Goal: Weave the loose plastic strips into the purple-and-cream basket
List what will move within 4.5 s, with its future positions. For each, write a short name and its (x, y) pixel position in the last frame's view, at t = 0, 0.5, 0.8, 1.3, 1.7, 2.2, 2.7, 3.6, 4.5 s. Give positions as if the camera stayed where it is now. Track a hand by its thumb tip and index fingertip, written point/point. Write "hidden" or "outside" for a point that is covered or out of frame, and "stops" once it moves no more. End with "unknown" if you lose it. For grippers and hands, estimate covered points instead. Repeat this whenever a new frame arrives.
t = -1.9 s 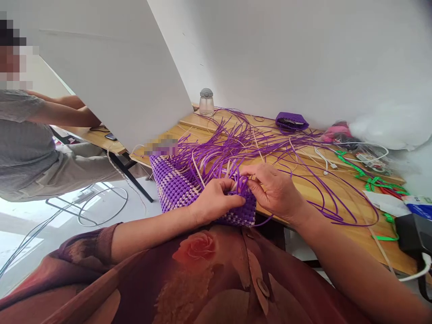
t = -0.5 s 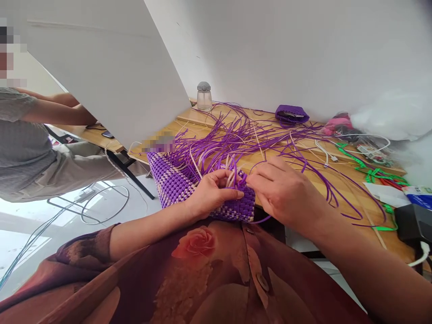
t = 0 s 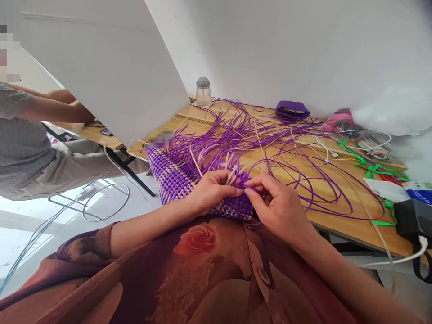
left hand: (246, 193)/(241, 186) (251, 192)/(239, 190) (250, 190)/(235, 195) (250, 194)/(237, 192) (245, 180)/(235, 187) (242, 165)/(234, 172) (249, 171)/(244, 177) (259, 197)/(241, 195) (255, 194)/(239, 191)
right hand: (248, 191)/(247, 188) (248, 192)/(248, 195) (249, 195)/(251, 200) (248, 197)/(252, 203) (253, 196)/(256, 192) (247, 220)/(248, 213) (274, 228)/(264, 235) (257, 183)/(258, 190) (267, 204)/(265, 207)

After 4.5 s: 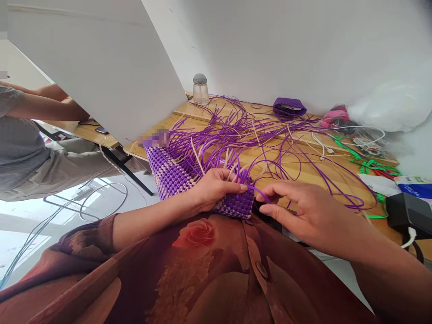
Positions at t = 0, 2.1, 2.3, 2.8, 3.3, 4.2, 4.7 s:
left hand: (252, 190)/(236, 188) (254, 195)/(239, 192) (254, 195)/(247, 190) (250, 191)/(249, 185) (243, 182)/(236, 185) (242, 181)/(231, 186) (239, 178)/(231, 185)
right hand: (264, 199)/(262, 203) (248, 171)/(256, 176) (244, 179)/(241, 185) (226, 181)/(231, 187) (242, 171)/(254, 177) (231, 218)/(237, 227) (231, 219)/(240, 227)

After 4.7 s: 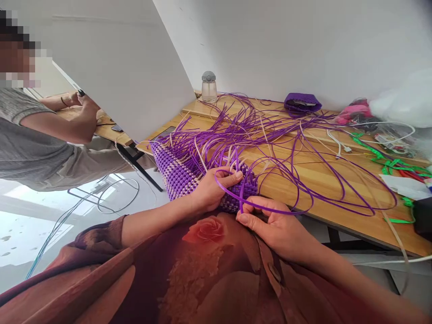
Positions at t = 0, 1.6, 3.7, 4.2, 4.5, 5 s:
purple-and-cream woven basket: (201, 179) (202, 179) (215, 168) (219, 177) (221, 177) (223, 180)
left hand: (248, 174)/(240, 181) (253, 182)/(245, 185) (267, 168)/(268, 161) (271, 145)/(271, 171) (261, 135)/(259, 156) (218, 112)/(217, 123)
right hand: (239, 214)/(249, 222) (286, 123)/(291, 128) (285, 149)/(278, 146) (288, 177)/(282, 161) (268, 184)/(274, 168) (271, 186)/(269, 165)

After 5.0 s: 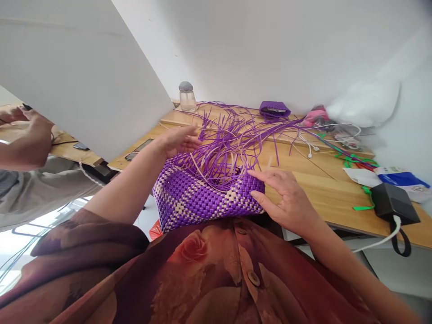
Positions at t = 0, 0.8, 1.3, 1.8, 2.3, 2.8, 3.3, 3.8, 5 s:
purple-and-cream woven basket: (208, 193) (202, 197) (202, 194) (201, 195) (201, 194) (201, 192) stops
long purple plastic strip: hidden (243, 173) (251, 128) (268, 153) (256, 151) (250, 166) (250, 171) (249, 177) (249, 198)
left hand: (196, 123)/(197, 133) (229, 194)/(237, 190) (241, 201)/(230, 190) (248, 194)/(239, 184) (246, 194)/(243, 182) (246, 195)/(241, 182) (253, 189)/(242, 186) (252, 189)/(241, 186) (250, 192)/(241, 188)
right hand: (256, 193)/(252, 173) (241, 179)/(245, 186) (251, 171)/(253, 173) (248, 170)/(252, 174) (250, 172)/(248, 169) (256, 167)/(246, 162) (263, 170)/(251, 162) (252, 178)/(246, 181) (238, 179)/(236, 180)

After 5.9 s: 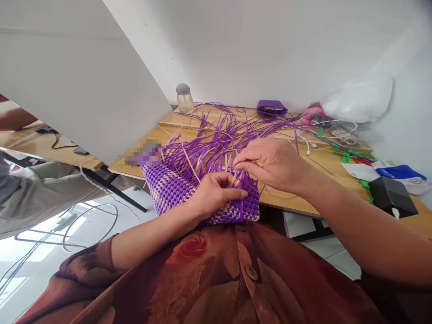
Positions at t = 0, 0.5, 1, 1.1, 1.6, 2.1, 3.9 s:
long purple plastic strip: (242, 196) (240, 199) (240, 202) (241, 203) (239, 205) (236, 207) (299, 199)
left hand: (251, 193)/(239, 189) (247, 190)/(237, 180) (248, 194)/(239, 188) (249, 197)/(240, 189) (249, 193)/(239, 192) stops
right hand: (238, 164)/(235, 169) (261, 181)/(246, 182) (241, 183)/(245, 186) (241, 184)/(247, 188) (248, 190)/(248, 191) (246, 194)/(241, 192) (263, 178)/(272, 178)

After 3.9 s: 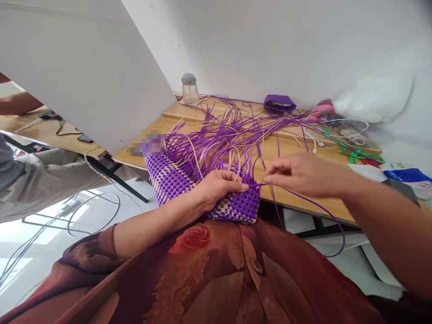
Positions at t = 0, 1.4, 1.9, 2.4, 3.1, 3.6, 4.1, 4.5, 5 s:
long purple plastic strip: (304, 198) (245, 181) hidden hidden (218, 171) (215, 175) (209, 175) (207, 174) (203, 177)
left hand: (253, 189)/(240, 189) (254, 194)/(242, 191) (255, 193)/(242, 191) (253, 193)/(242, 192) (246, 196)/(245, 186) (249, 191)/(245, 188) (242, 187)/(239, 188) stops
right hand: (267, 176)/(277, 176) (244, 184)/(244, 185) unknown

